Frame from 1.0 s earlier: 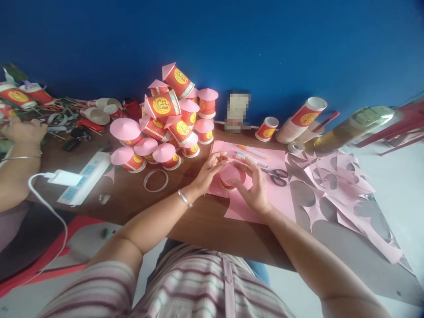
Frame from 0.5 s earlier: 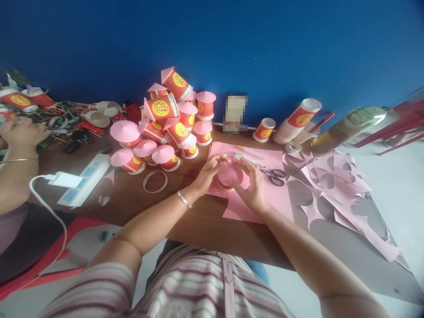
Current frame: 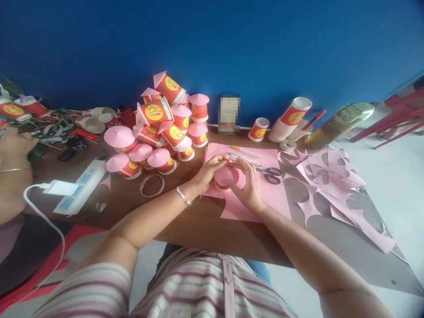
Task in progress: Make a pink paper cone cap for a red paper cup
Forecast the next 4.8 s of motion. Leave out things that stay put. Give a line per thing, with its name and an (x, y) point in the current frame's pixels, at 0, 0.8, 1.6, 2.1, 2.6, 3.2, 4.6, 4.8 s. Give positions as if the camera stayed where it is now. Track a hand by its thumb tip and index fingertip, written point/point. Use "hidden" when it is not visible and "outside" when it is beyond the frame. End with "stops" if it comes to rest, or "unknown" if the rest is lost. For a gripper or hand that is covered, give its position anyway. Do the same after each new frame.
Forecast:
left hand: (229, 160)/(229, 158) (222, 169)/(223, 162) (222, 175)/(222, 163) (224, 178)/(224, 164) (218, 173)/(221, 160) (218, 168)/(220, 160) (231, 190)/(228, 173) (230, 190)/(227, 172)
right hand: (225, 179)/(237, 156) (225, 179)/(236, 156) (224, 179)/(235, 157) (224, 179)/(233, 158) (235, 173)/(240, 154) (237, 170)/(240, 154) (223, 180)/(232, 151) (222, 179)/(230, 152)

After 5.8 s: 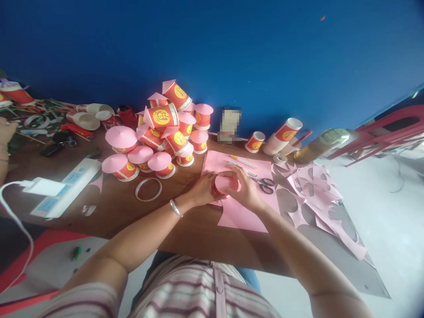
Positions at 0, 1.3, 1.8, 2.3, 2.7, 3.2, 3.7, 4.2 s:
red paper cup with pink cone cap: (224, 185) (227, 185) (228, 185) (228, 185) (227, 185) (224, 185) (223, 185) (210, 177)
left hand: (228, 198)/(229, 177) (236, 193)/(232, 165) (234, 191)/(236, 164) (232, 191)/(235, 164) (227, 186)/(229, 162) (225, 198)/(223, 166) (228, 197)/(224, 171) (220, 188)/(212, 172)
right hand: (221, 187)/(225, 165) (233, 187)/(241, 168) (240, 176)/(242, 162) (236, 178)/(241, 163) (238, 181)/(246, 161) (223, 186)/(230, 163) (222, 186)/(231, 161) (237, 179)/(245, 160)

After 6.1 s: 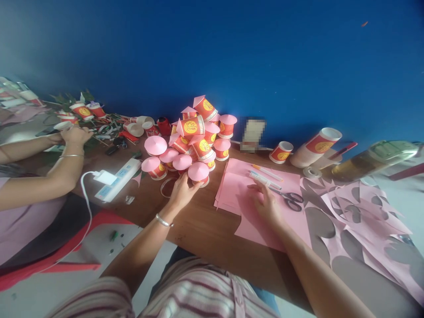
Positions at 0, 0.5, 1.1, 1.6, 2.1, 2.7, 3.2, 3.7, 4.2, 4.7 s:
thin white tape ring: (171, 188) (171, 188) (171, 188) (171, 188) (173, 186) (239, 187) (238, 188) (235, 187) stops
left hand: (201, 181)/(195, 171) (199, 179)/(192, 172) (199, 178)/(187, 176) (190, 192)/(188, 187) (175, 197)/(174, 195) (231, 196)/(230, 199) (227, 195)/(232, 186) (219, 195)/(228, 177) (219, 195)/(228, 178) (220, 192)/(225, 177)
right hand: (251, 194)/(251, 179) (250, 194)/(251, 181) (250, 193)/(251, 180) (251, 193)/(247, 187) (253, 192)/(249, 188) (257, 191)/(254, 181) (258, 191)/(254, 180) (248, 195)/(247, 181) stops

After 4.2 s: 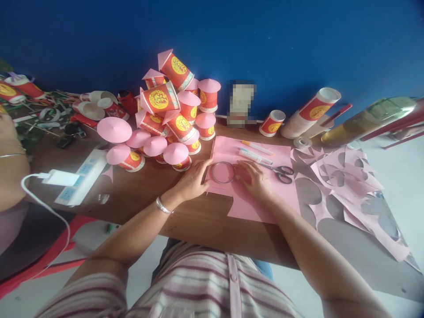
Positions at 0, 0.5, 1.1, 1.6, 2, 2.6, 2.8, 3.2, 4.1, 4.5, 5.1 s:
white pen with orange end: (260, 148) (260, 148) (260, 148) (260, 148) (260, 148) (260, 148) (260, 148) (260, 150) (266, 150) (239, 167) (234, 177)
orange pen cap: (246, 143) (246, 143) (246, 143) (246, 143) (246, 143) (246, 143) (246, 143) (245, 143) (253, 141) (219, 165) (212, 179)
left hand: (207, 180)/(215, 160) (208, 176)/(212, 159) (211, 172)/(197, 180) (208, 170)/(209, 165) (208, 170)/(209, 168) (209, 170)/(209, 169) (208, 170)/(209, 170) (208, 170)/(208, 170) (209, 171)/(209, 171) (214, 179)/(210, 158) (218, 180)/(217, 175)
right hand: (237, 176)/(235, 164) (237, 176)/(236, 164) (251, 161)/(247, 157) (264, 155)/(261, 154) (274, 157)/(269, 156) (274, 152)/(272, 149) (265, 158)/(264, 153) (273, 155)/(266, 148) (274, 153)/(271, 154) (251, 171)/(250, 170) (238, 183)/(237, 180)

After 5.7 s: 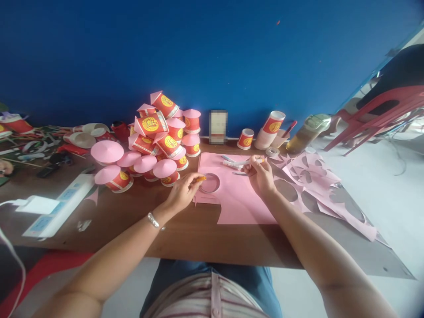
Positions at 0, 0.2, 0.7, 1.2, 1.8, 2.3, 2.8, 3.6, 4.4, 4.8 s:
white pen with orange end: (252, 163) (252, 162) (252, 162) (249, 163) (241, 168) (229, 163) (217, 163) (223, 166) (231, 180) (231, 190)
orange pen cap: (201, 178) (210, 169) (218, 162) stops
left hand: (203, 181)/(204, 178) (213, 171)/(213, 171) (216, 163)/(219, 164) (210, 189)/(211, 172) (209, 192)/(211, 176) (209, 191)/(210, 178) stops
right hand: (251, 157)/(253, 163) (253, 155)/(253, 161) (254, 156)/(250, 160) (250, 158)/(248, 162) (243, 161)/(241, 167) (228, 156)/(229, 162) (211, 156)/(217, 163) (218, 159)/(223, 166) (229, 179)/(229, 182) (228, 191)/(228, 190)

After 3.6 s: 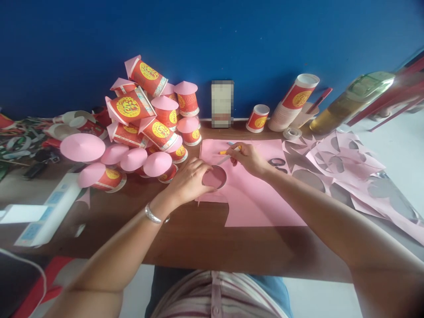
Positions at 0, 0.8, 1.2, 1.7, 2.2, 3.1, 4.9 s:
white pen with orange end: (229, 156) (240, 175) (240, 188) (231, 203) (223, 204) (219, 207) (211, 165)
left hand: (213, 188)/(213, 171) (215, 188)/(212, 174) (215, 188)/(212, 172) (215, 188)/(212, 173) (215, 188)/(211, 174) (214, 188)/(212, 174) (213, 160)/(215, 165)
right hand: (223, 149)/(229, 156) (238, 174)/(237, 176) (237, 190)/(236, 189) (231, 207)/(229, 207) (224, 213)/(226, 217) (219, 217)/(224, 222) (217, 185)/(212, 168)

